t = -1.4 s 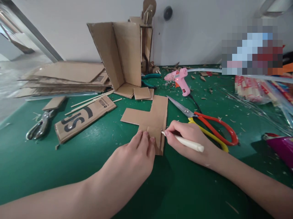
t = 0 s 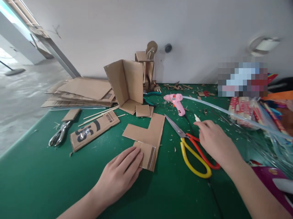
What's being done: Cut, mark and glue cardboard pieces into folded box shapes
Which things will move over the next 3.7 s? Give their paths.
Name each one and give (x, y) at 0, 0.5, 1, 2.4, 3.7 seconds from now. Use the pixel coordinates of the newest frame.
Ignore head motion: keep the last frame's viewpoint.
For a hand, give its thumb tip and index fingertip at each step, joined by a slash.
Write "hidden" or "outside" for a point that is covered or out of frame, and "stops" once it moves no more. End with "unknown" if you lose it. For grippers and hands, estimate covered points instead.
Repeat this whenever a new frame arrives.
white marker pen: (197, 119) (206, 127) stops
red and yellow scissors: (185, 137) (185, 137) (188, 139) (267, 49) (251, 59)
large notched cardboard sheet: (150, 134) (150, 134) (149, 140) (194, 62) (182, 71)
small creased cardboard square: (145, 155) (110, 147) (105, 151) stops
left hand: (137, 165)/(143, 154) (107, 161)/(113, 157) (131, 141)/(138, 127) (118, 95)/(109, 86) (117, 99)/(112, 93)
right hand: (201, 130)/(195, 124) (198, 148)/(198, 139) (203, 157)/(202, 156) (207, 76)/(210, 78) (204, 80)/(205, 82)

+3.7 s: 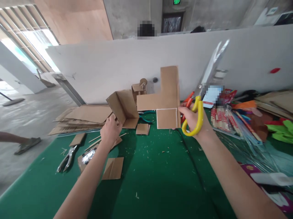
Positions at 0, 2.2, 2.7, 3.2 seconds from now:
red and yellow scissors: (199, 96) hidden hidden (255, 87)
large notched cardboard sheet: (166, 100) hidden hidden (196, 83)
cardboard and stick model: (139, 90) (82, 108) (88, 106) (94, 104)
left hand: (121, 122)/(116, 117) (65, 100)/(60, 102) unknown

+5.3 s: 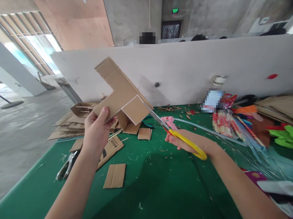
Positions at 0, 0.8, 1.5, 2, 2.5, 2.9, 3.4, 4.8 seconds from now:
red and yellow scissors: hidden (162, 133) (161, 136) (160, 136) (160, 138) (160, 137) (157, 140) (155, 143)
large notched cardboard sheet: (121, 94) (126, 113) (128, 114) (129, 114) (129, 114) (128, 114) (124, 115) (125, 117)
left hand: (109, 107)/(107, 106) (137, 120)/(139, 120) (142, 124)/(142, 130) (143, 125)/(143, 130) (142, 125)/(144, 126) (141, 125)/(143, 126) (122, 115)/(123, 114) (123, 117)/(124, 117)

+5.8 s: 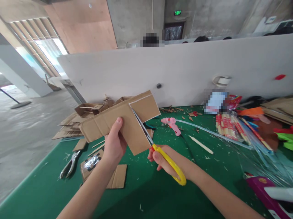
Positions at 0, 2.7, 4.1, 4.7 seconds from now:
red and yellow scissors: hidden (192, 121) (158, 141) (160, 141)
large notched cardboard sheet: (125, 118) (148, 122) (114, 101) (112, 102)

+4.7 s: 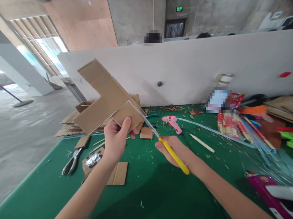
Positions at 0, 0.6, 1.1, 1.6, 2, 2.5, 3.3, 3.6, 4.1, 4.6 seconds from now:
red and yellow scissors: (160, 139) (161, 139) (161, 139) (161, 140) (159, 140) (157, 141) (152, 146) (152, 146) (153, 142) (153, 143)
large notched cardboard sheet: (112, 99) (116, 99) (121, 101) (119, 98) (119, 100) (127, 93) (133, 104) (131, 103) (143, 108) (143, 108)
left hand: (130, 118)/(131, 125) (133, 120)/(133, 127) (136, 122)/(135, 129) (135, 122)/(135, 128) (133, 121)/(131, 125) (127, 116)/(125, 113) (112, 109)/(109, 112) (111, 109)/(109, 112) (122, 112)/(121, 117) (122, 114)/(121, 117)
right hand: (153, 145)/(164, 152) (153, 145)/(166, 151) (153, 145)/(165, 153) (154, 144)/(166, 151) (151, 149)/(164, 153) (158, 142)/(152, 160) (149, 148)/(149, 161) (149, 149)/(150, 161) (149, 145)/(151, 157) (149, 147)/(152, 158)

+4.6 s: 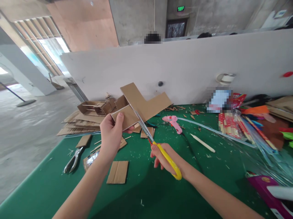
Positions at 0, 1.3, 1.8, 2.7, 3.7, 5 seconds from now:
red and yellow scissors: (154, 142) (154, 147) (150, 150) (179, 121) (166, 152) (159, 157)
large notched cardboard sheet: (144, 107) (149, 105) (141, 136) (141, 142) (104, 146) (124, 133)
small white-edged cardboard rectangle: hidden (123, 118) (112, 117) (156, 137) stops
left hand: (123, 113)/(122, 116) (120, 112)/(121, 116) (112, 110)/(112, 113) (138, 139)/(132, 132) (99, 139)/(99, 137) (120, 132)/(120, 128)
right hand: (150, 146)/(153, 157) (148, 148)/(161, 160) (148, 151)/(147, 172) (175, 123)/(173, 138) (164, 158)/(175, 161) (160, 144)/(158, 136)

